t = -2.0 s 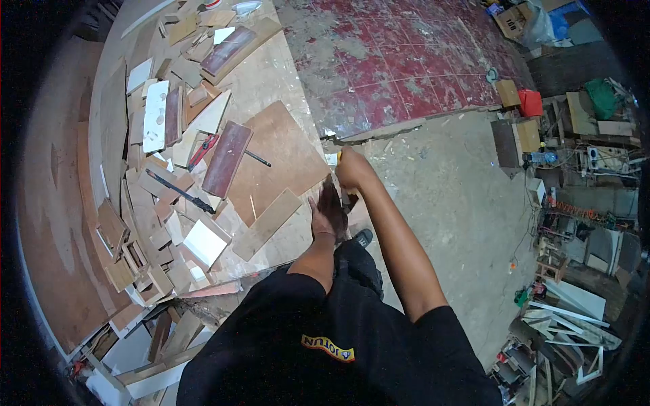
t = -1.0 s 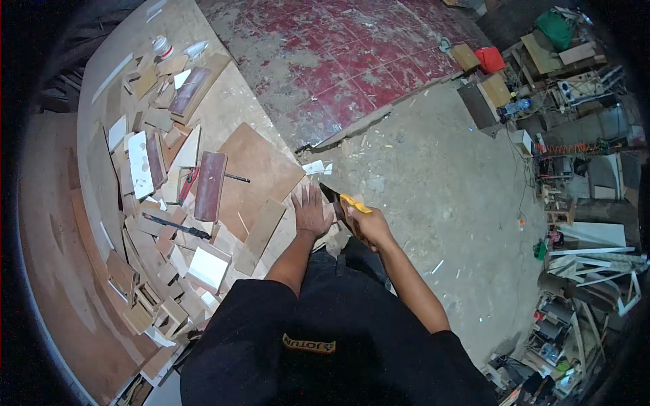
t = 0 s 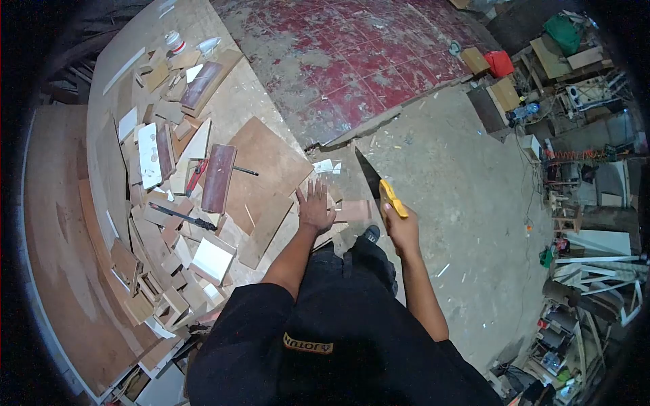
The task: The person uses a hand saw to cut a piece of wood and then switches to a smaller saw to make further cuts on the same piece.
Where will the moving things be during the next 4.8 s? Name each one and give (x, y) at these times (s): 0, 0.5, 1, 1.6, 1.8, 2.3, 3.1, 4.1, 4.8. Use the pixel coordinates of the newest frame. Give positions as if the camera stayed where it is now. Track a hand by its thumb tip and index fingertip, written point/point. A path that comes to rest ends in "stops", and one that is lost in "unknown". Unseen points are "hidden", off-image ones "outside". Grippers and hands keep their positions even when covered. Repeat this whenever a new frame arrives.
hand saw with yellow handle: (382, 187) (400, 208) (373, 197) (375, 198) (378, 195) (377, 196) (373, 195) (379, 188) (356, 205)
notched pinkish wood plank: (349, 211) (347, 211) (341, 212) (344, 218) (343, 220) (342, 220) (338, 222) (348, 203) (347, 199)
small narrow wood offcut: hidden hidden hidden (304, 202) (304, 202) (299, 206) (287, 203) (242, 187) (242, 187)
left hand: (332, 210)/(322, 183) (326, 216)/(321, 198) (315, 218)/(319, 203) (312, 214)/(312, 209) (306, 217)/(306, 215) (299, 224)/(294, 222) (284, 211)/(276, 201) (339, 219)/(327, 193) (337, 214)/(324, 190)
right hand: (386, 205)/(385, 216) (391, 219)/(391, 223) (365, 215)/(369, 212) (369, 214)/(369, 213) (370, 212)/(369, 212) (370, 210)/(369, 211) (369, 209)/(367, 210) (372, 203)/(371, 198) (362, 235)/(366, 239)

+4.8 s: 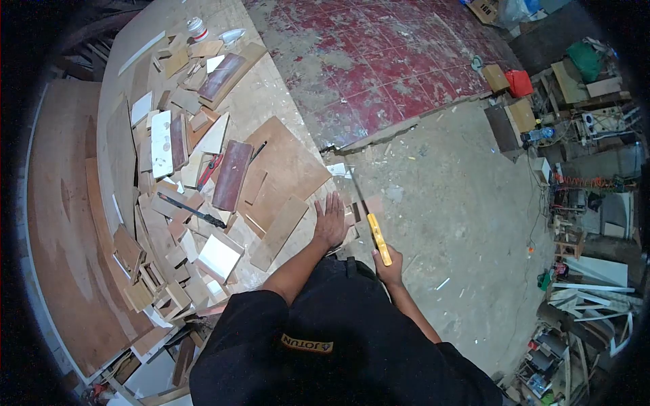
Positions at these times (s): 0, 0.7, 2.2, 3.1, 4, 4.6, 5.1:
hand saw with yellow handle: (371, 219) (359, 236) (369, 255) (374, 255) (376, 250) (366, 238) (369, 237)
left hand: (350, 224)/(339, 199) (343, 215)/(333, 195) (342, 206)/(333, 186) stops
right hand: (374, 249)/(377, 254) (365, 267)/(369, 266) (376, 293)/(382, 296) (387, 295)/(385, 297) (383, 288)/(388, 289) (373, 278)/(380, 277) (373, 275)/(379, 277)

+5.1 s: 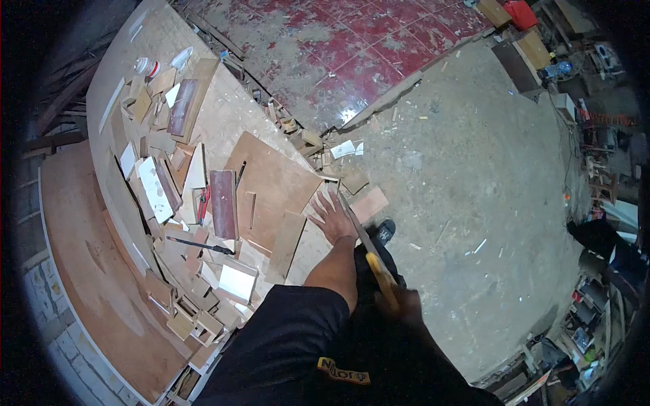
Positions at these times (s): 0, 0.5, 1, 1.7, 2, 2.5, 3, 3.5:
hand saw with yellow handle: (370, 250) (376, 255) (372, 251) (374, 250) (386, 265) (380, 264) (358, 242) (366, 253)
right hand: (377, 293)/(385, 292) (382, 294)/(390, 298) (378, 293)/(388, 291) (386, 290)/(395, 289) (393, 309)/(401, 298) (384, 307)/(395, 303) (366, 281)/(376, 275) (377, 296)/(384, 297)

